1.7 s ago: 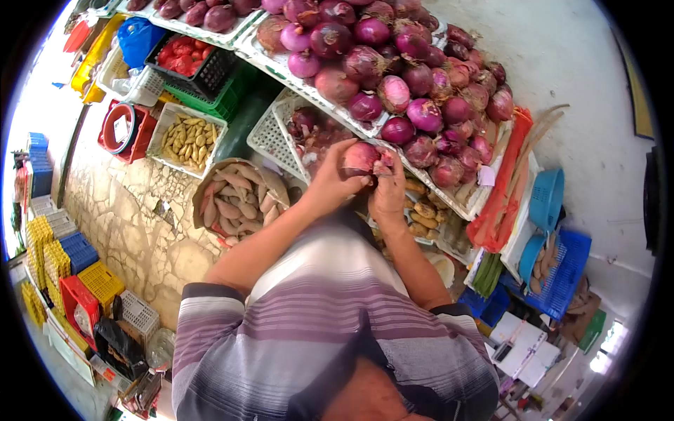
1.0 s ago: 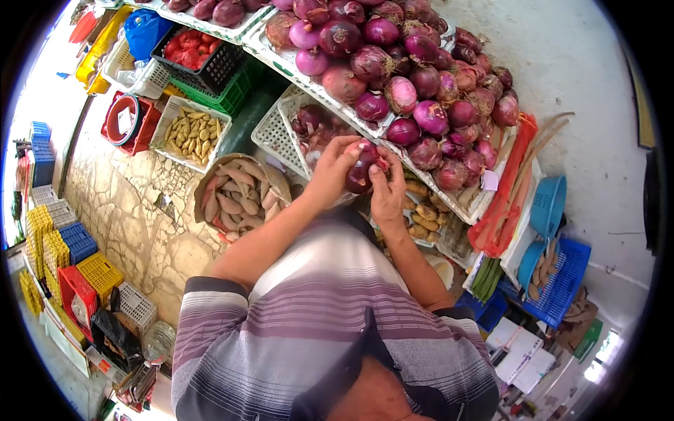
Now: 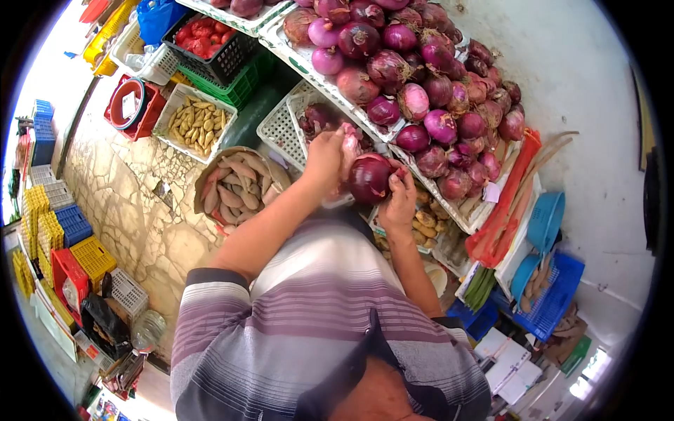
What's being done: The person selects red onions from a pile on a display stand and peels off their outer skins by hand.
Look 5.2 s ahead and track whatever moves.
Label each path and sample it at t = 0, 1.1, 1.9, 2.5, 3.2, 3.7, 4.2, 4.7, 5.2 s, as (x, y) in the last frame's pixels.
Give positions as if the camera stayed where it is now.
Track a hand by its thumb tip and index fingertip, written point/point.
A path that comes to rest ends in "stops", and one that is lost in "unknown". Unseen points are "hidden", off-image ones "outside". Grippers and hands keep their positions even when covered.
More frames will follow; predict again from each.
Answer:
large red onion: (370, 178) (370, 170) (380, 170) (371, 174) (370, 173) (375, 184) (373, 194) (370, 195) (379, 196)
left hand: (341, 131)/(347, 137) (365, 157)/(373, 153) (369, 161)/(378, 146) (359, 158)/(371, 148) (357, 152)/(370, 147) (369, 173)/(381, 159) (369, 162)/(376, 158) (360, 148)/(364, 152) (369, 166)/(372, 175)
right hand: (394, 175)/(387, 161) (402, 164)/(395, 152) (391, 179)/(398, 155) (371, 193)/(395, 162) (380, 187)/(393, 159) (376, 199)/(388, 169) (365, 215)/(392, 177) (375, 204)/(386, 177) (380, 205)/(396, 178)

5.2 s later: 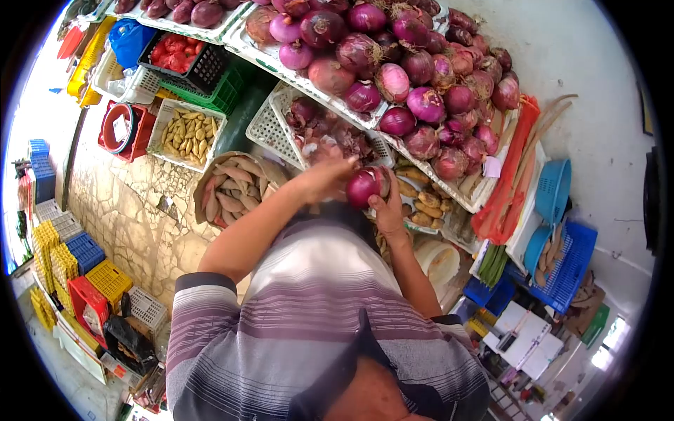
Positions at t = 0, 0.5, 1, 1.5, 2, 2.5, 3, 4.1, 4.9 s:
large red onion: (366, 187) (351, 170) (354, 170) (356, 170) (356, 168) (352, 165) (351, 166) (346, 169) (340, 163)
left hand: (351, 158)/(358, 165) (341, 144)/(357, 150) (344, 145)/(360, 152) (345, 144)/(355, 149) (347, 142)/(356, 149) (342, 140)/(350, 148) (343, 142)/(348, 149) (333, 142)/(346, 148) (318, 139)/(342, 139)
right hand: (367, 197)/(383, 166) (381, 169)/(381, 159) (374, 173)/(380, 162) (375, 174)/(381, 165) (377, 170)/(380, 163) stops

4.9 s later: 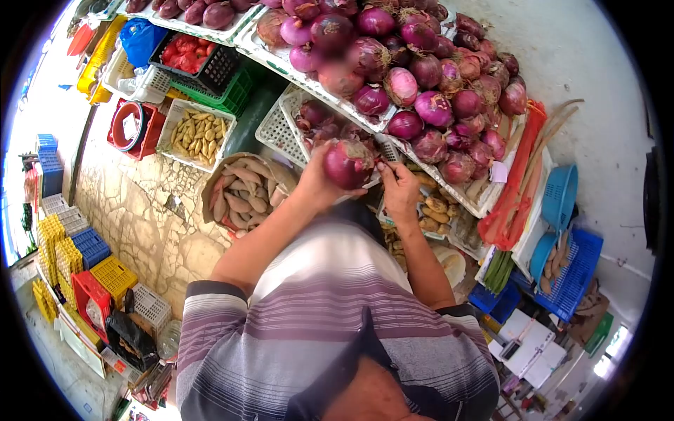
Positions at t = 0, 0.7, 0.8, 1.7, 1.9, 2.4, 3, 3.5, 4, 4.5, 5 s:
large red onion: (349, 164) (352, 165) (352, 165) (359, 173) (363, 174) (362, 172) (363, 165) (363, 167) (365, 168) (371, 173) (371, 175)
left hand: (327, 141)/(351, 141) (338, 146)/(353, 141) (339, 147)/(352, 141) (353, 156)/(359, 150) (356, 160)/(361, 152) (350, 155)/(358, 149) (349, 151)/(359, 142) (352, 160)/(358, 147) (356, 161)/(361, 145) (368, 169)/(365, 146) (371, 173)/(366, 149)
right hand: (382, 169)/(380, 164) (384, 170)/(386, 167) (386, 171)/(390, 167) (382, 164)/(385, 161) (386, 162)/(389, 160) (397, 164)/(396, 158) (379, 171)/(377, 147) (381, 170)/(376, 147) (383, 174)/(381, 147) (388, 172)/(383, 148) (390, 173)/(382, 152)

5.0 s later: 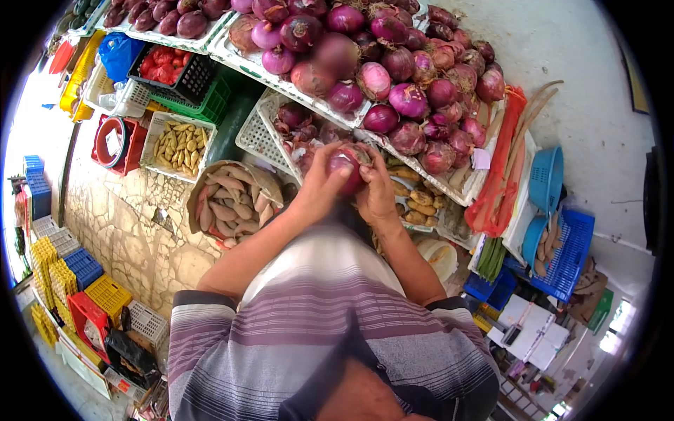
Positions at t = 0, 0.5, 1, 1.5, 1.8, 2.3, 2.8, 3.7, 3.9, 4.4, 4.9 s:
left hand: (346, 168)/(341, 144) (350, 176)/(340, 149) (349, 185)/(343, 158) (324, 168)/(333, 146) (317, 158)/(330, 143) (327, 161)/(333, 140) (326, 160)/(333, 142) (334, 171)/(336, 150) (328, 163)/(335, 148) (338, 171)/(338, 154) (343, 180)/(337, 150)
right hand: (366, 167)/(358, 147) (352, 173)/(351, 152) (366, 166)/(362, 159) (370, 169)/(368, 158) (352, 180)/(363, 151) (352, 173)/(358, 145) (356, 172)/(358, 147) (359, 164)/(355, 150) (358, 168)/(352, 150) (355, 163)/(347, 150) (353, 155)/(345, 154)

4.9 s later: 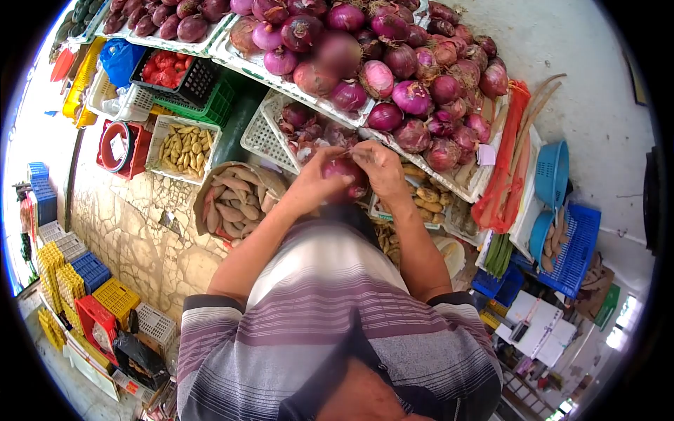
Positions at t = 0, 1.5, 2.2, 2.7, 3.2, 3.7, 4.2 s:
left hand: (349, 179)/(341, 149) (327, 146)/(328, 137) (334, 166)/(344, 150) (332, 164)/(343, 151) (332, 164)/(342, 155) (335, 165)/(343, 159) (335, 163)/(344, 160)
right hand: (358, 154)/(350, 154) (347, 195)/(359, 156) (358, 179)/(359, 155) (354, 178)/(354, 151) (347, 177)/(353, 156) (360, 163)/(350, 161) (352, 170)/(351, 163)

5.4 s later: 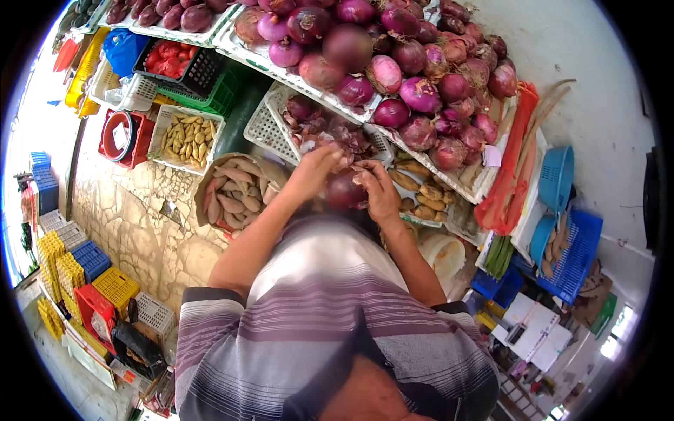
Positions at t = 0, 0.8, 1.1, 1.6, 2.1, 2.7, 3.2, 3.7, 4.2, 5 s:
large red onion: (345, 186) (355, 178) (356, 170) (351, 173) (349, 166) (372, 152) (424, 21) outside stops
elongated dark red onion: (454, 12) (454, 12) (454, 12) (454, 12) (454, 12) (454, 12) (454, 12) (454, 12) (450, 6) outside
left hand: (339, 151)/(344, 157) (337, 141)/(336, 136) (359, 165)/(358, 146) (348, 154)/(356, 150) (338, 147)/(347, 141) (354, 125)/(370, 125) (293, 78)/(287, 78) (287, 75)/(292, 73) (285, 79)/(291, 77) (286, 82)/(289, 77)
right hand: (362, 174)/(358, 166) (378, 164)/(368, 155) (381, 155)/(366, 152) (368, 165)/(369, 151) (371, 157)/(369, 150) (379, 159)/(388, 126) (448, 11)/(444, 7) outside (443, 8)/outside outside

